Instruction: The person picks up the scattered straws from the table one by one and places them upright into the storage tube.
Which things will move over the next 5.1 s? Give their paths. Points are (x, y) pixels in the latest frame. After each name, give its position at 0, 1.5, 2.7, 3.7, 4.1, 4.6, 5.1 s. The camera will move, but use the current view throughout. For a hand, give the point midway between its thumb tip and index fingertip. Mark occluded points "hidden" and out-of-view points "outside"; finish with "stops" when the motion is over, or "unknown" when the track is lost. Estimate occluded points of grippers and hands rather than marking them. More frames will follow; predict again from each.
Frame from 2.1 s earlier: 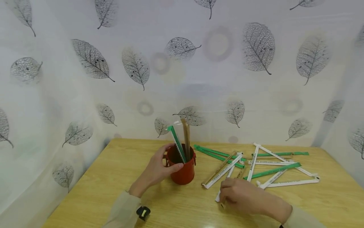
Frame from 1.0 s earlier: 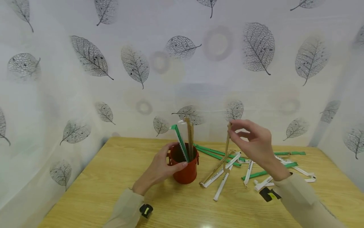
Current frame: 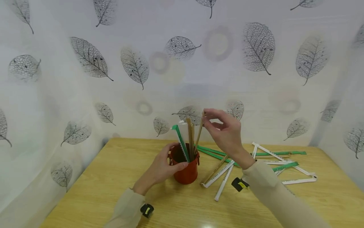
brown paper-wrapped straw: (199, 134) (193, 146) stops
white paper-wrapped straw: (222, 172) (222, 172) (222, 172) (235, 158) (229, 142) (217, 133) (198, 129)
right hand: (204, 117) (198, 133) (234, 153) (236, 132) (234, 123) (222, 112) (202, 110)

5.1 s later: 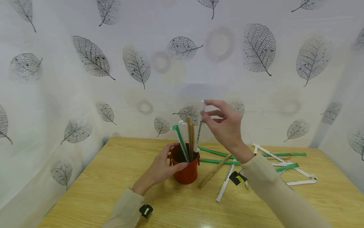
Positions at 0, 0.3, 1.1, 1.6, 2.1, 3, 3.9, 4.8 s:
white paper-wrapped straw: (200, 128) (196, 135) (195, 145) (190, 148) stops
brown paper-wrapped straw: (216, 170) (216, 170) (216, 170) (216, 170) (215, 171) (223, 175) (234, 141) (200, 127)
right hand: (203, 109) (198, 117) (194, 135) (216, 138) (227, 152) (228, 153) (239, 121) (204, 110)

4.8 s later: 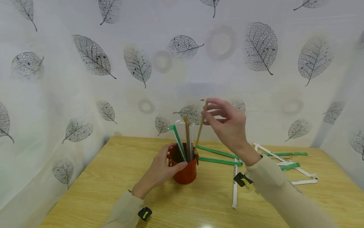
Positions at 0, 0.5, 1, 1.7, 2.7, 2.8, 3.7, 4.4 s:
brown paper-wrapped straw: (201, 127) (195, 141) (194, 145) (191, 143) stops
green paper-wrapped straw: (220, 161) (220, 161) (220, 161) (220, 161) (218, 159) (220, 157) (224, 160) (232, 153)
right hand: (205, 109) (194, 126) (193, 133) (221, 145) (239, 164) (241, 161) (245, 170) (253, 154)

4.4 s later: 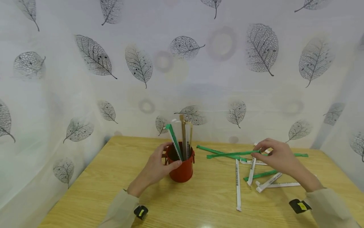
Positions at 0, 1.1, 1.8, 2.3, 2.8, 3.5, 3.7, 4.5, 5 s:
green paper-wrapped straw: (233, 154) (247, 153) (247, 148) (230, 132) (207, 123) (196, 141) (195, 144) stops
right hand: (253, 155) (248, 137) (250, 133) (235, 117) (212, 108) (196, 127) (195, 131) (199, 136) (227, 151)

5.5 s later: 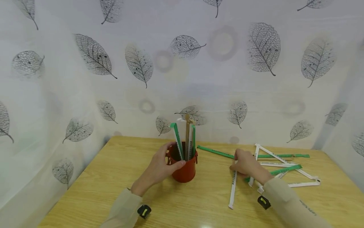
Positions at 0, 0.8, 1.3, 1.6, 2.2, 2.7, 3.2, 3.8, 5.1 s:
white paper-wrapped straw: (234, 182) (236, 176) (237, 151) (233, 139) (215, 124) (203, 126) (198, 137) (196, 144) (197, 144)
right hand: (234, 166) (238, 154) (243, 131) (239, 123) (221, 108) (207, 112) (200, 125) (197, 136) (248, 139)

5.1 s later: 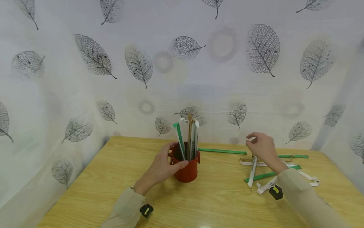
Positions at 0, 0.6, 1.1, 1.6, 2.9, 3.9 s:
white paper-wrapped straw: (254, 167) (252, 166) (257, 167) (259, 164) hidden (207, 136)
right hand: (247, 140) (258, 149) (257, 149) (255, 140) (245, 118) (209, 115)

